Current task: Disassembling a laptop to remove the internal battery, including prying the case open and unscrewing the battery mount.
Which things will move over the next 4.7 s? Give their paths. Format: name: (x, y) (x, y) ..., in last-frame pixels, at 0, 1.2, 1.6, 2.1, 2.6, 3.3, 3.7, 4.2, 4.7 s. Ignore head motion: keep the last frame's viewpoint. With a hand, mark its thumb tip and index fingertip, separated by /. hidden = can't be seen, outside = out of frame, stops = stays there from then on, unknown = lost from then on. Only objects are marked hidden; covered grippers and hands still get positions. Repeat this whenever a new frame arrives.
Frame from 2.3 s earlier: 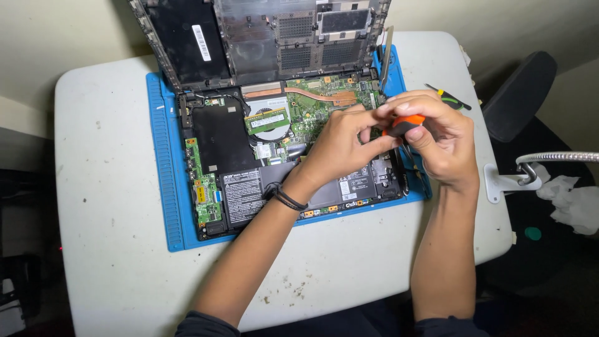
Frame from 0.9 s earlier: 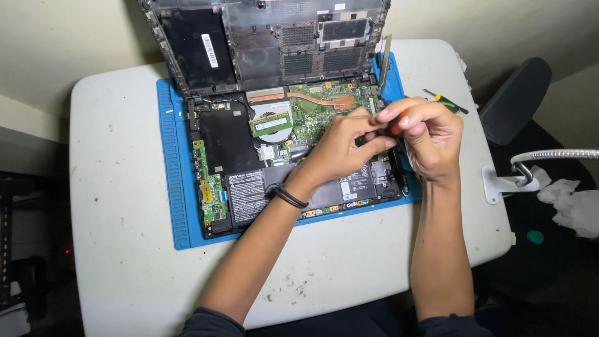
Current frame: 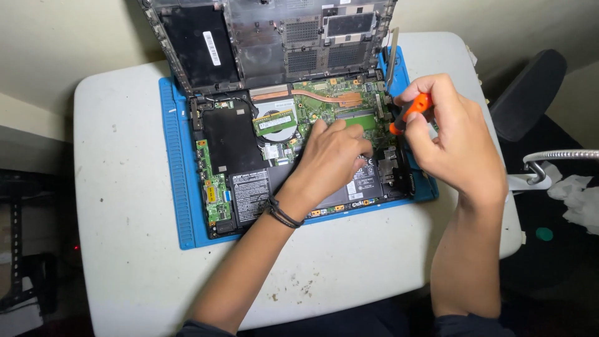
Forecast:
orange and black screwdriver: (401, 124) (399, 140) (397, 140) (402, 138) (401, 141) (394, 138) (401, 143) (374, 137) (312, 135)
left hand: (361, 163)/(364, 161) (343, 166)/(361, 167) (354, 167)/(362, 167) (358, 168)/(363, 164) (346, 171)/(362, 169) (345, 166)/(370, 160) (337, 166)/(363, 158) (361, 159)/(360, 132) (292, 132)/(297, 152)
right hand: (418, 115)/(409, 102) (402, 127)/(415, 133) (405, 136)/(396, 134) (426, 137)/(401, 137) (407, 128)/(406, 120) (394, 140)/(403, 132) (422, 142)/(413, 143) (391, 132)/(399, 119) (403, 124)/(413, 123)

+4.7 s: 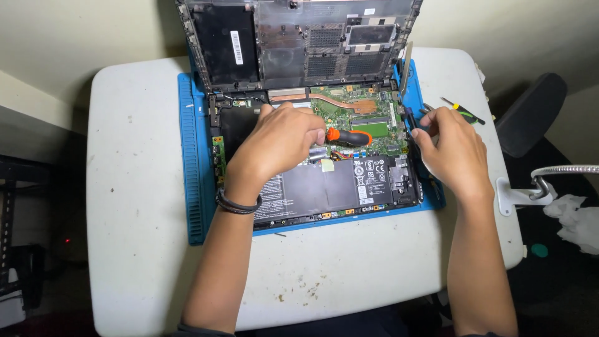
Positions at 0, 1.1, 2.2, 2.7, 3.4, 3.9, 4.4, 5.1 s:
orange and black screwdriver: (332, 135) (305, 137) (305, 142) (313, 139) stops
thin black screwdriver with blue cap: (415, 126) (434, 110) (452, 107) (437, 128) (440, 124) (442, 125) (440, 125) (436, 126)
left hand: (312, 131)/(315, 151) (295, 134)/(294, 146) (282, 139)/(287, 145) (412, 132)/(432, 122) (425, 137)/(435, 123) (428, 139)/(434, 133) (427, 139)/(432, 136) (426, 139)/(428, 136)
right hand: (419, 131)/(428, 130) (437, 107)/(438, 111) (456, 102)/(462, 100) (448, 122)/(435, 120) (447, 116)/(468, 72) (453, 116)/(472, 80) (451, 117)/(467, 84) (448, 119)/(458, 97)

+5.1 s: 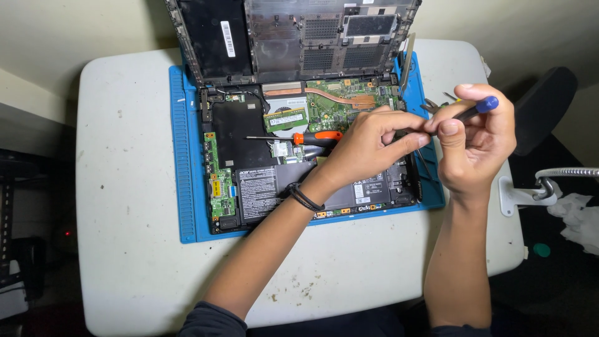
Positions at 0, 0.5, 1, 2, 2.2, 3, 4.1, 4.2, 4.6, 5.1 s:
thin black screwdriver with blue cap: (436, 124) (436, 123) (439, 123) (454, 125) (477, 122) (410, 117) (342, 162) (326, 172) (299, 191) (287, 208)
left hand: (425, 138)/(428, 134) (427, 133)/(434, 125) (435, 138)/(430, 133) (427, 134)/(434, 126) (395, 136)/(406, 139) (346, 143)/(342, 140) (293, 143)/(280, 141) (289, 155)/(277, 153) (287, 155)/(276, 151) (276, 150)/(270, 154)
right hand: (448, 117)/(461, 94) (441, 114)/(477, 80) (454, 115)/(473, 91) (466, 110)/(499, 86) (496, 109)/(544, 85) (441, 99)/(460, 89) (368, 145)/(391, 120) (347, 161)/(370, 135) (313, 184)/(331, 161) (300, 210)/(306, 191)

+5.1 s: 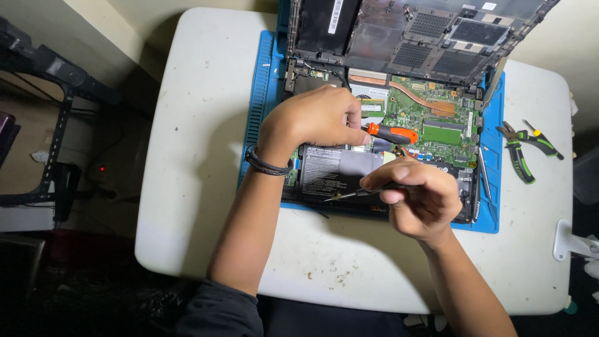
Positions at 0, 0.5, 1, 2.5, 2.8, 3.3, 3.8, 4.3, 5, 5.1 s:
thin black screwdriver with blue cap: (373, 190) (349, 187) (336, 187) (354, 181) (358, 191) (358, 191) (358, 192) (367, 186) (370, 183) (372, 183)
left hand: (359, 134)/(350, 137) (348, 123)/(339, 133) (345, 124)/(336, 132) (331, 147)/(327, 153) (329, 149)/(322, 156) (322, 147)/(317, 156) (325, 148)/(320, 156) (324, 150)/(319, 157) (330, 152)/(319, 156) (331, 152)/(320, 155)
right hand: (387, 196)/(397, 178) (341, 191)/(349, 195) (344, 185)/(332, 192) (348, 171)/(372, 172) (413, 196)/(361, 208) (389, 184)/(362, 196) (373, 188)/(368, 202) (363, 200)/(373, 184) (378, 183)/(383, 180) (384, 180)/(387, 178)

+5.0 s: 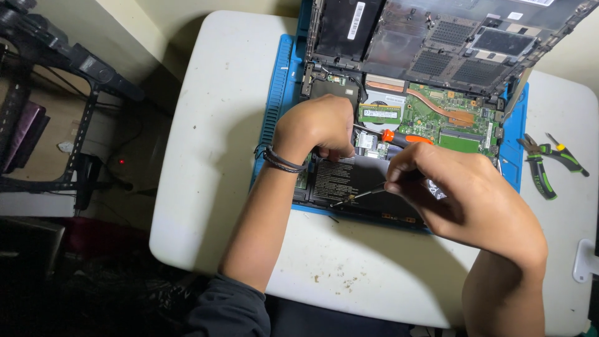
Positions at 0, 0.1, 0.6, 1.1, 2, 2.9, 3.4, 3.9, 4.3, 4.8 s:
thin black screwdriver with blue cap: (386, 189) (388, 189) (385, 195) (388, 190) (391, 186) (372, 188) (360, 192) (374, 184) (366, 183) (374, 181)
left hand: (346, 156)/(335, 159) (346, 155)/(336, 159) (340, 153)/(333, 158) (343, 155)/(334, 160) (338, 158)/(336, 158) (333, 155)/(332, 153) (339, 157)/(338, 154) (336, 155)/(337, 153) (342, 148)/(333, 150) (343, 156)/(335, 147)
right hand: (394, 189)/(400, 186) (400, 186)/(404, 185) (409, 187)/(399, 208) (422, 185)/(409, 194) (411, 179)/(407, 187) (359, 202)/(370, 184) (354, 199)/(344, 178) (376, 189)/(357, 172) (370, 182)/(347, 167) (379, 179)/(364, 166)

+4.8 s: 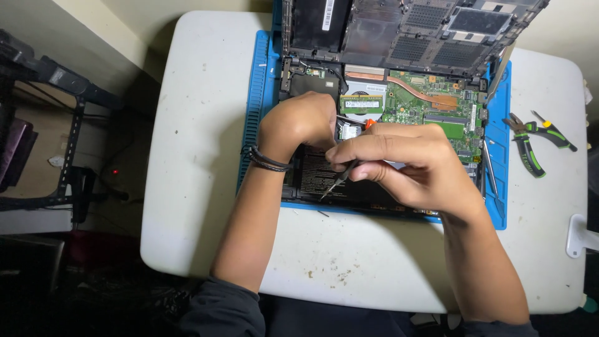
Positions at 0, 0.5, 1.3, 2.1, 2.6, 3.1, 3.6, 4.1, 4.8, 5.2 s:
thin black screwdriver with blue cap: (344, 174) (338, 179) (376, 163) (459, 143) (526, 149) (504, 158) (511, 135) stops
black laptop battery: (363, 187) (363, 187) (363, 187) (363, 187) (363, 187) (363, 187) (363, 187) (363, 187) (453, 173) (468, 177)
left hand: (325, 151)/(317, 142) (334, 158)/(320, 142) (339, 151)/(321, 148) (394, 130)/(373, 140) (367, 163)/(365, 149) (354, 177)/(359, 152) (352, 171)/(364, 146) (353, 171)/(367, 146) (363, 176)/(371, 145) (366, 148)/(358, 150)
right hand: (351, 171)/(337, 160) (338, 175)/(338, 167) (370, 138)/(371, 139) (454, 147)/(452, 139) (514, 171)/(525, 180) (498, 185)/(503, 188) (448, 174)/(464, 194) (443, 167)/(458, 171) (444, 168)/(463, 164) (458, 154)/(458, 171)

